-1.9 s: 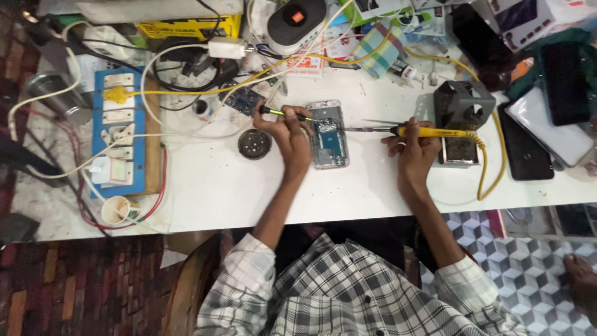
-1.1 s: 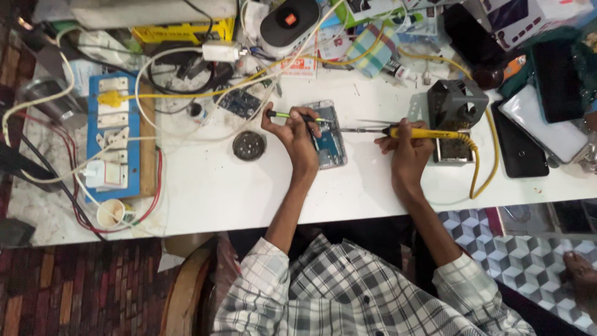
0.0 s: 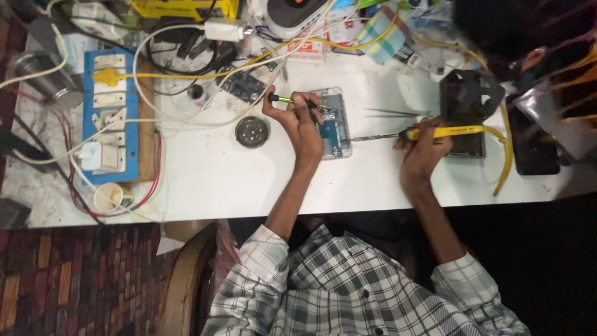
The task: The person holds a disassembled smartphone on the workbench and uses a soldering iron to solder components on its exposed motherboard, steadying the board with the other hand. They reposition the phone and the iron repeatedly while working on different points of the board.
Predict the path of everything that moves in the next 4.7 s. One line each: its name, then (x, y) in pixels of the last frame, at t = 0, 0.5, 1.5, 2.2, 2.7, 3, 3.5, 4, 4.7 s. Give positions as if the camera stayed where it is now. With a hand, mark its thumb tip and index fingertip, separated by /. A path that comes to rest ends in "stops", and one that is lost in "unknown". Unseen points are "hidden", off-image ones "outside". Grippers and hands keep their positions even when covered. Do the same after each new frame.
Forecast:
yellow soldering iron: (431, 133) (433, 132) (434, 135) (433, 121) (426, 119) (425, 118) (424, 116) (425, 116) (426, 123)
green and black screwdriver: (288, 101) (304, 86) (301, 91) (310, 96) (309, 97) (307, 96) stops
left hand: (296, 95)/(277, 86) (315, 88)/(303, 62) (308, 92)/(295, 67) (314, 99)/(308, 75) (312, 101)/(305, 75) (314, 101)/(306, 76) (310, 100)/(302, 72) stops
right hand: (427, 121)/(423, 131) (435, 115)/(421, 130) (440, 121)/(425, 129) (432, 105)/(419, 122) (427, 105)/(413, 119) (424, 105)/(412, 118) (425, 101)/(412, 114) (424, 103)/(415, 116) (424, 111)/(413, 125)

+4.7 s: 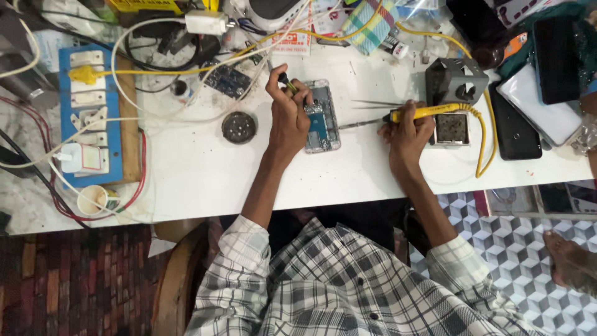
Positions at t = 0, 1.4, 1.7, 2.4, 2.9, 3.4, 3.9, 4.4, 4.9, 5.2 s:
left hand: (298, 90)/(285, 67) (293, 105)/(289, 73) (295, 95)/(287, 70) (295, 96)/(288, 73) (293, 100)/(286, 73) (295, 94)/(288, 70) (296, 89)/(286, 67) (297, 92)/(290, 69) stops
right hand: (411, 101)/(401, 116) (404, 106)/(393, 121) (409, 106)/(400, 120) (401, 101)/(389, 111) (406, 109)/(395, 123) (407, 107)/(397, 121) (411, 102)/(400, 116) stops

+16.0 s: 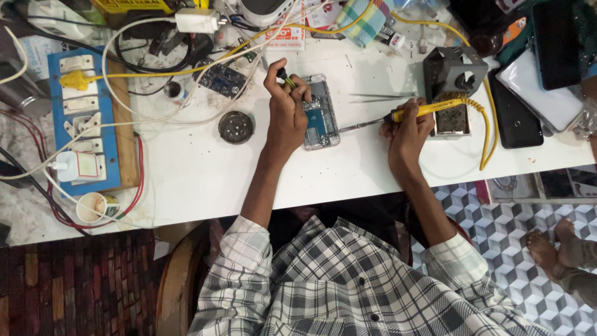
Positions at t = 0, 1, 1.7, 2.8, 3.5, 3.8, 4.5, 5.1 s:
yellow soldering iron: (416, 111) (416, 112) (419, 111) (420, 112) (421, 111) (421, 111) (426, 118) (425, 109)
left hand: (298, 84)/(283, 60) (299, 87)/(285, 62) (298, 91)/(288, 63) (298, 95)/(290, 63) (297, 98)/(292, 62) (299, 96)/(292, 63) (298, 95)/(292, 61) (298, 90)/(292, 63)
right hand: (415, 98)/(406, 112) (415, 98)/(405, 114) (416, 99)/(406, 111) (419, 101)/(409, 111) (419, 100)/(412, 111) (419, 102)/(412, 110) (433, 107)/(413, 115) (422, 98)/(411, 113)

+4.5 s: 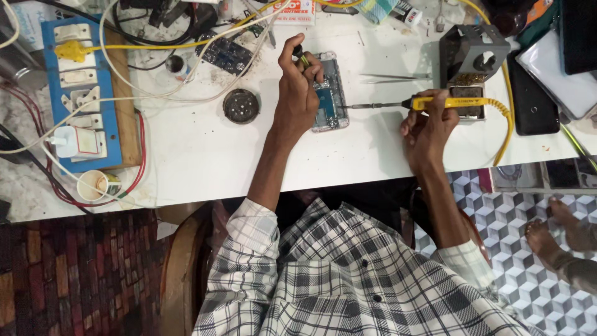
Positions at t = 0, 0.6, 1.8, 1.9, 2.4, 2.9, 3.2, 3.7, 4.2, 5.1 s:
right hand: (445, 91)/(423, 99) (434, 81)/(421, 97) (424, 90)/(414, 107) (423, 91)/(413, 107) (424, 90)/(413, 104) (423, 89)/(413, 106) (430, 90)/(421, 102) (425, 89)/(416, 101) (428, 89)/(419, 101) (426, 87)/(415, 103)

